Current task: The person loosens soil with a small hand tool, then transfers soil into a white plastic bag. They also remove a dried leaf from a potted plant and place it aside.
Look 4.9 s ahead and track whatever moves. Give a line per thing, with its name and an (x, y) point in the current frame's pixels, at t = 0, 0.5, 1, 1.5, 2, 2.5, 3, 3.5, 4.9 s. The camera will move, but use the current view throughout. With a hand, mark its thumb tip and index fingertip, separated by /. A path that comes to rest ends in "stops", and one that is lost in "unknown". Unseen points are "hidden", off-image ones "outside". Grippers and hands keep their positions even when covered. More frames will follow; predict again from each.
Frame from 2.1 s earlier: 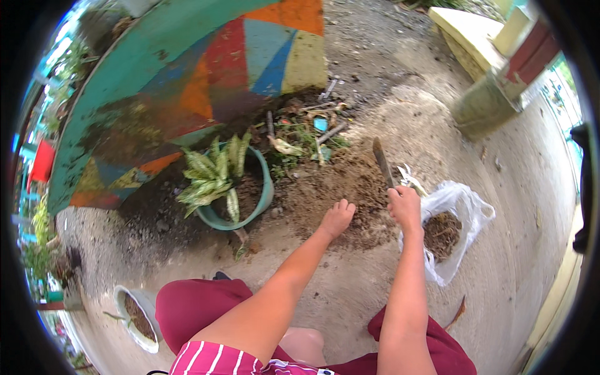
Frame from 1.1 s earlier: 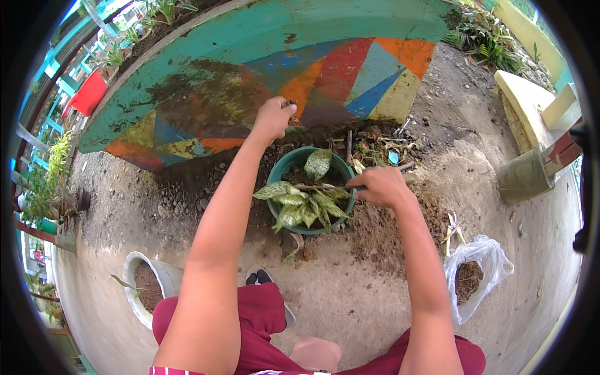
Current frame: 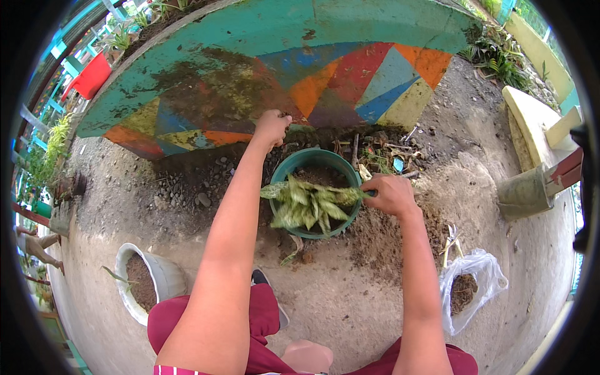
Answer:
long knife with wooden handle: (356, 194) (359, 195) (363, 195) (367, 195) (447, 203) (467, 233) (465, 233) (463, 231) (421, 198)
left hand: (289, 118)/(286, 121) (319, 164)/(322, 160) (313, 162)/(319, 161) (322, 148)/(312, 148) (415, 160)/(408, 151) (410, 284)/(422, 248) (410, 252)/(416, 247) (413, 265)/(416, 253) (338, 192)/(338, 191)
right hand: (369, 200)/(365, 190) (374, 203)/(367, 195) (377, 201)/(370, 195) (383, 200)/(378, 196) (455, 217)/(455, 208) (470, 246)/(472, 241) (468, 246)/(469, 241) (467, 245)/(468, 240) (433, 210)/(433, 200)

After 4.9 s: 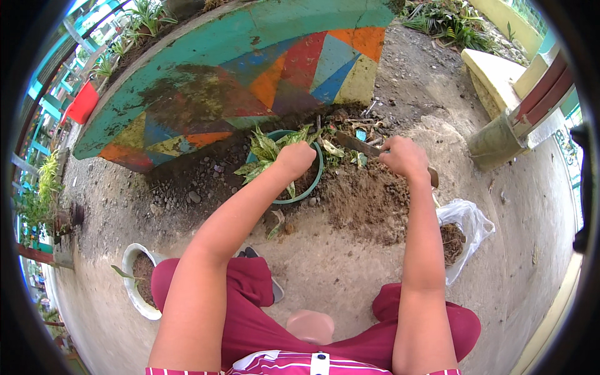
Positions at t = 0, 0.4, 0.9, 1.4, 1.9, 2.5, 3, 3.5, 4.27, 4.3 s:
long knife with wooden handle: (373, 151) (364, 148) (334, 131) (327, 145) (307, 171) (319, 127) (338, 124) (352, 153) (366, 128) (367, 127)
left hand: (302, 161)/(302, 160) (299, 176)/(308, 172) (286, 190)/(280, 187) (281, 171)/(278, 172) (279, 163)/(280, 162) (282, 136)/(286, 123) (275, 122)/(280, 115) (279, 120)/(283, 111) outside outside
right hand: (386, 158)/(386, 151) (381, 155)/(379, 151) (328, 145)/(337, 149) (319, 164)/(326, 168) (305, 172)/(310, 172) (314, 139)/(320, 139) (337, 126)/(340, 128) (326, 157)/(328, 158) (380, 132)/(388, 136) (381, 130)/(389, 135)

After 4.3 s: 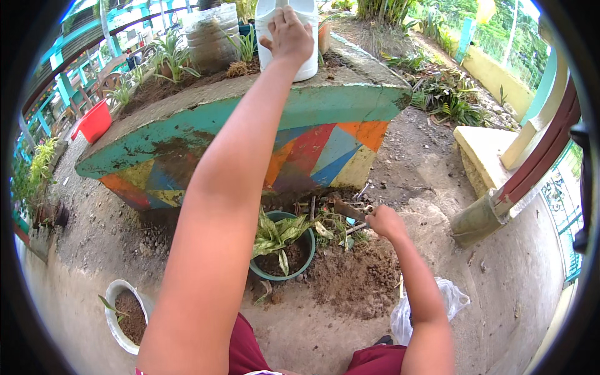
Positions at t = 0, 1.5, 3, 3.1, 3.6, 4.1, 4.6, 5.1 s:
long knife with wooden handle: (357, 214) (359, 221) (377, 211) (377, 210) (376, 222) (414, 242) (417, 255) (418, 252)
white plastic jug: (287, 37) (485, 249) hidden hidden hidden hidden hidden hidden
left hand: (312, 24)/(283, 6) (482, 247)/(479, 241) (383, 187)/(385, 191) (381, 185)/(383, 189) (368, 193)/(368, 198) (371, 237)/(368, 237) (377, 260)/(372, 247) (391, 283)/(393, 273)
right hand: (369, 218)/(376, 222) (371, 222)/(374, 221) (388, 213)/(389, 209) (389, 214)/(389, 209) (387, 230)/(391, 224) (412, 239)/(413, 238) (413, 253)/(413, 254) (415, 249)/(414, 250)

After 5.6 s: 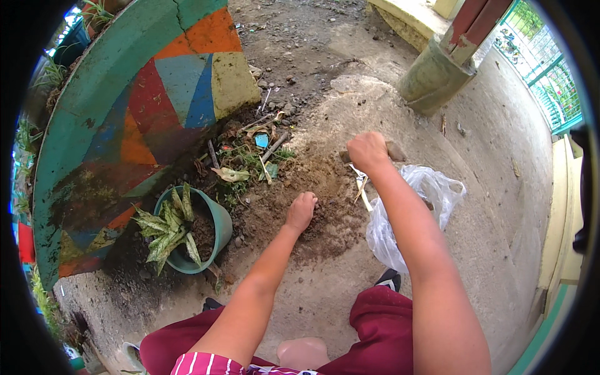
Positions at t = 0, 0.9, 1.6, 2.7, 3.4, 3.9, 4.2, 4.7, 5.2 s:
long knife with wooden handle: (366, 154) (383, 131) (447, 138) (354, 167) (344, 176) (357, 194) (427, 162) (458, 179) (462, 187)
left hand: (318, 199)/(313, 198) (304, 178)/(295, 153) (383, 179)/(375, 156) (296, 196)/(284, 182) (274, 181)/(275, 169) (310, 198)/(308, 196) (371, 185)/(369, 178) (427, 234)/(430, 205) (414, 248)/(423, 227)
right hand: (356, 153)/(356, 154) (381, 131)/(380, 125) (453, 147)/(461, 139) (360, 169)/(361, 169) (356, 172)/(353, 174) (365, 196)/(367, 194) (437, 170)/(440, 161) (465, 190)/(468, 182) (469, 197)/(471, 191)

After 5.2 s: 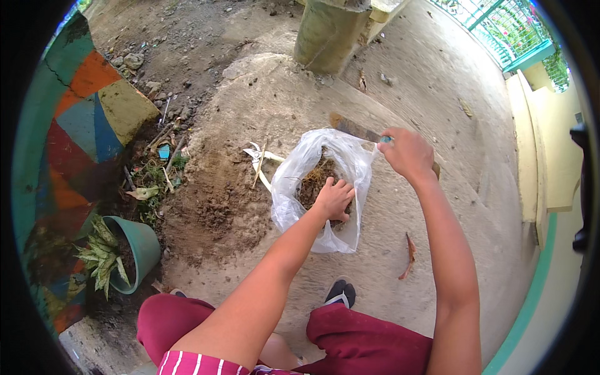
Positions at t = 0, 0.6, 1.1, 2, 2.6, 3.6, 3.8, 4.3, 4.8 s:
long knife with wooden handle: (371, 136) (330, 113) (249, 148) (215, 222) (225, 223) (215, 216) (208, 203) (208, 206) (215, 216)
dark clump of compost: (341, 206) (313, 178) (218, 177) (194, 201) (201, 198) (204, 199) (202, 203) (203, 203) (200, 199)
left hand: (346, 218)/(351, 192) (313, 188)/(315, 175) (221, 180)/(214, 175) (189, 199)/(186, 196) (197, 199)/(196, 193) (201, 201)/(202, 195) (200, 204)/(199, 200) (198, 205)/(198, 202) (198, 203)/(196, 195)
right hand: (384, 146)/(387, 137) (343, 123)/(345, 111) (261, 153)/(265, 141) (229, 246)/(230, 234) (237, 246)/(240, 236) (224, 242)/(228, 228) (216, 231)/(220, 215) (216, 236)/(221, 221) (226, 239)/(230, 228)

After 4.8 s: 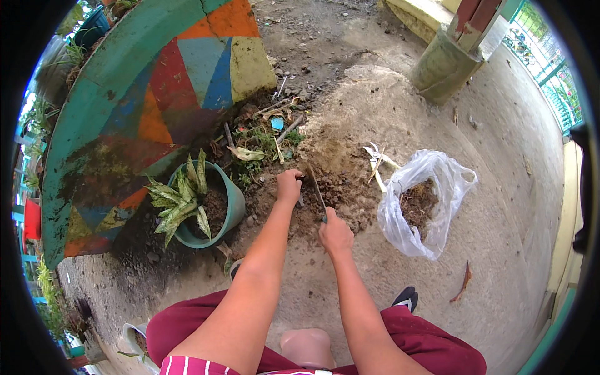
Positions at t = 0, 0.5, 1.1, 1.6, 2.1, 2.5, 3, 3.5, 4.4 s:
long knife with wooden handle: (320, 199) (323, 200) (326, 189) (324, 188) (322, 199) (322, 191) (324, 200) stops

